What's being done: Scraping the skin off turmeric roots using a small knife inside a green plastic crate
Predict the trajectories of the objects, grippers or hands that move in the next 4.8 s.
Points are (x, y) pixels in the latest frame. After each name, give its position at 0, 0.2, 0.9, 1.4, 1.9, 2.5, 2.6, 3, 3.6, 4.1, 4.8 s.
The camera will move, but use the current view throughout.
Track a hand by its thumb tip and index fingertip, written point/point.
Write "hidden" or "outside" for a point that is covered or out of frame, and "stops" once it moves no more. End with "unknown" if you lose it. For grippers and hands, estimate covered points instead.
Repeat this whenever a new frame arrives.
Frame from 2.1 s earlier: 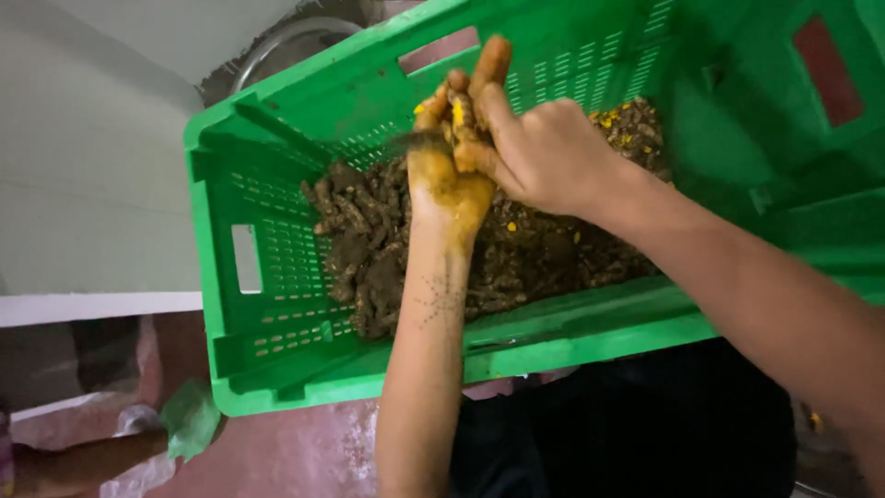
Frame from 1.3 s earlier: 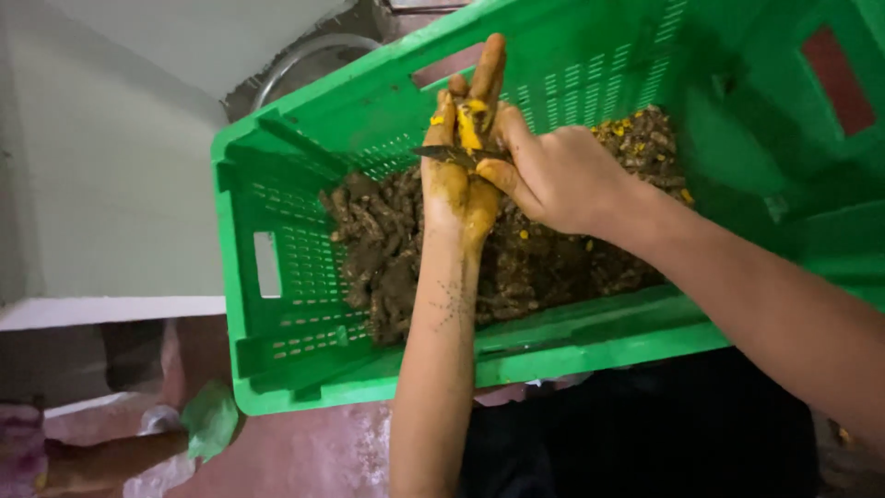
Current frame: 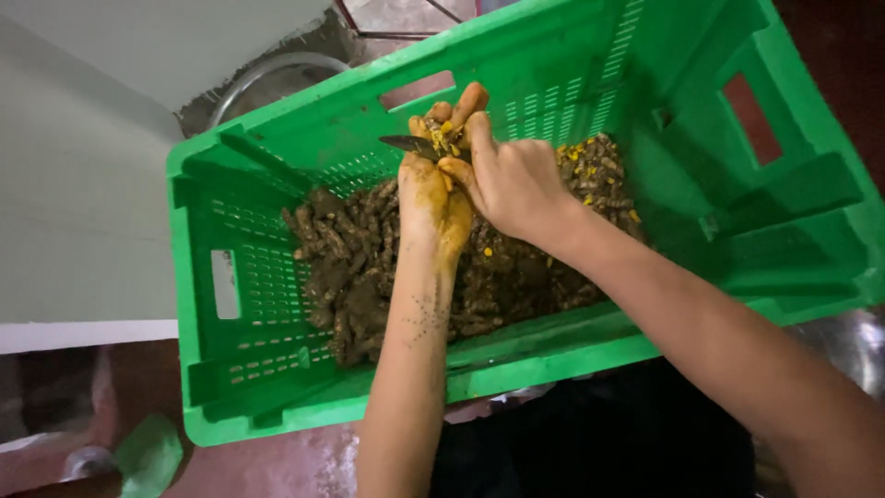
small knife: (426, 147) (430, 130) (432, 131) (436, 129) (504, 92) (425, 170) (423, 184) (419, 202) (422, 204) (421, 190) (438, 144)
partly peeled turmeric root: (444, 149) (449, 166) (457, 161) (451, 175) (454, 165) (426, 146) (424, 150) (428, 159) (424, 162) (424, 148) (447, 166)
left hand: (423, 119)/(447, 111) (430, 128)/(448, 119) (431, 123)/(460, 100) (440, 144)/(447, 131) (450, 126)/(456, 123) (416, 121)/(418, 114) (412, 123)/(416, 109) (401, 131)/(404, 120) (396, 128)/(402, 118) (391, 123)/(400, 117) (434, 109)/(438, 106)
right hand: (449, 161)/(472, 113) (448, 151)/(472, 106) (442, 152)/(474, 108) (459, 148)/(477, 106) (485, 98)/(500, 96) (451, 174)/(465, 156) (444, 189)/(464, 164) (438, 216)/(459, 180) (444, 214)/(463, 163) (440, 202)/(466, 152) (449, 158)/(471, 134)

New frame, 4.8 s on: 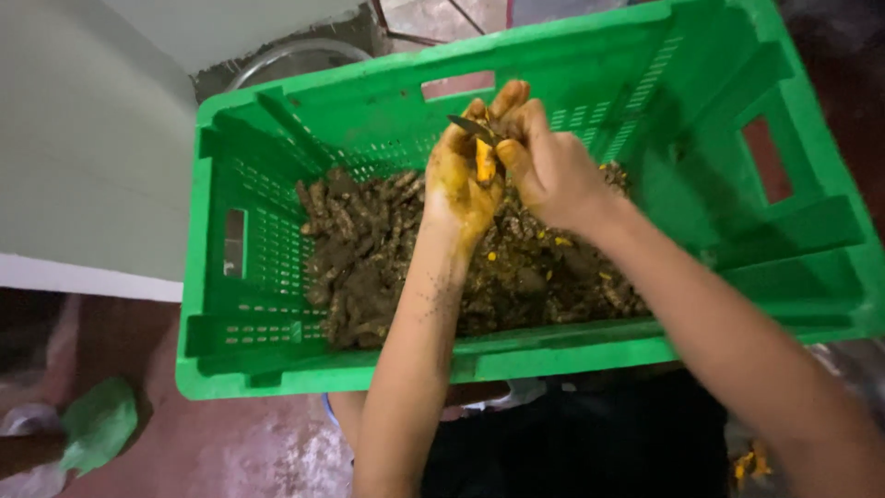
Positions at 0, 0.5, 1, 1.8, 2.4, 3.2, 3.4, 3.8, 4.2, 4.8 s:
small knife: (483, 133) (465, 175) (469, 160) (479, 144) (468, 163) (465, 146) (484, 116) (466, 159) (463, 160) (492, 117)
partly peeled turmeric root: (485, 156) (476, 140) (484, 139) (488, 140) (480, 138) (472, 159) (477, 165) (478, 137) (475, 137) (482, 156)
left hand: (483, 100)/(490, 97) (457, 118)/(471, 100) (474, 114)/(483, 107) (493, 106)/(508, 88) (473, 117)/(485, 104) (469, 124)/(482, 112) (476, 133)/(476, 127) (473, 117)/(488, 98) (467, 113)/(483, 97) (475, 115)/(488, 102)
right hand: (493, 147)/(514, 130) (484, 187)/(508, 144) (490, 177)/(508, 136) (492, 163)/(530, 102) (480, 178)/(512, 121) (486, 159)/(511, 116) (500, 137)/(532, 102) (487, 173)/(504, 128) (489, 174)/(509, 125) (504, 144)/(535, 119)

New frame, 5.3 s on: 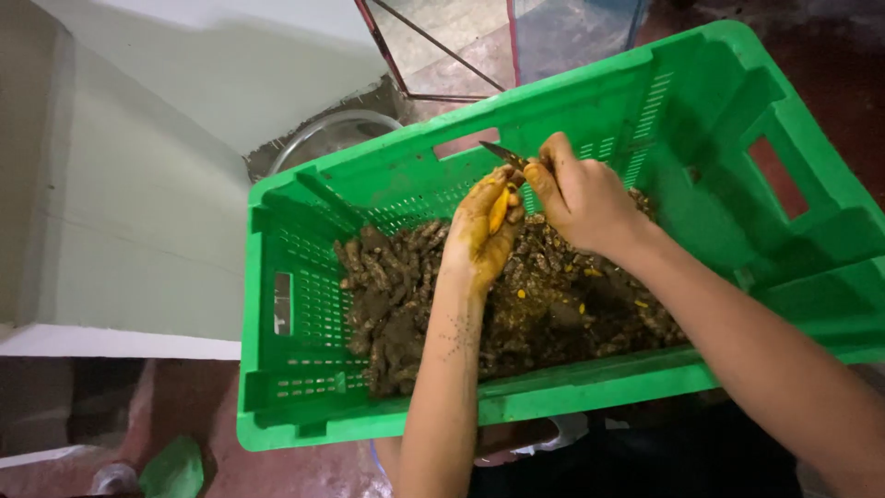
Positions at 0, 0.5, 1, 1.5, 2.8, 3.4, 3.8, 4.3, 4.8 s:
small knife: (510, 158) (486, 206) (482, 203) (481, 188) (485, 186) (498, 152) (532, 134) (537, 137) (590, 181)
partly peeled turmeric root: (499, 209) (489, 196) (494, 196) (490, 186) (496, 177) (501, 178) (503, 187) (505, 182) (543, 178)
left hand: (503, 179)/(507, 168) (484, 175)/(483, 157) (486, 172)/(499, 159) (476, 174)/(497, 160) (480, 173)/(494, 162) (497, 182)/(506, 172) (496, 174)/(505, 178) (500, 179)/(498, 171) (539, 181)/(544, 161)
right hand: (531, 167)/(545, 163) (495, 216)/(522, 182) (494, 217)/(522, 185) (492, 205)/(525, 180) (496, 201)/(526, 181) (510, 180)/(529, 174) (514, 166)/(525, 178) (525, 171)/(538, 162) (595, 206)/(602, 183)

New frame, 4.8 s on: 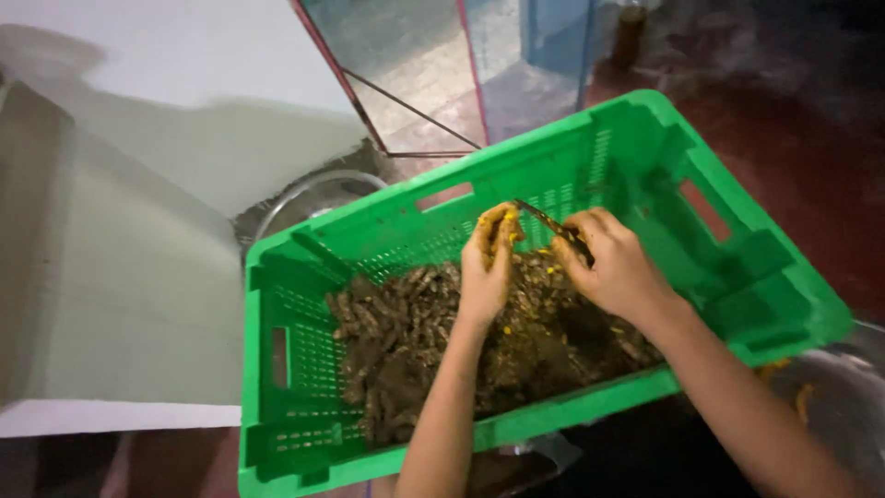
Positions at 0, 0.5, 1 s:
small knife: (550, 224) (510, 264) (504, 265)
partly peeled turmeric root: (510, 224) (498, 257) (501, 261)
left hand: (508, 227)/(510, 210) (495, 266)/(509, 254) (500, 272)/(508, 280)
right hand: (557, 245)/(560, 225) (531, 273)/(541, 242) (522, 270)/(549, 262)

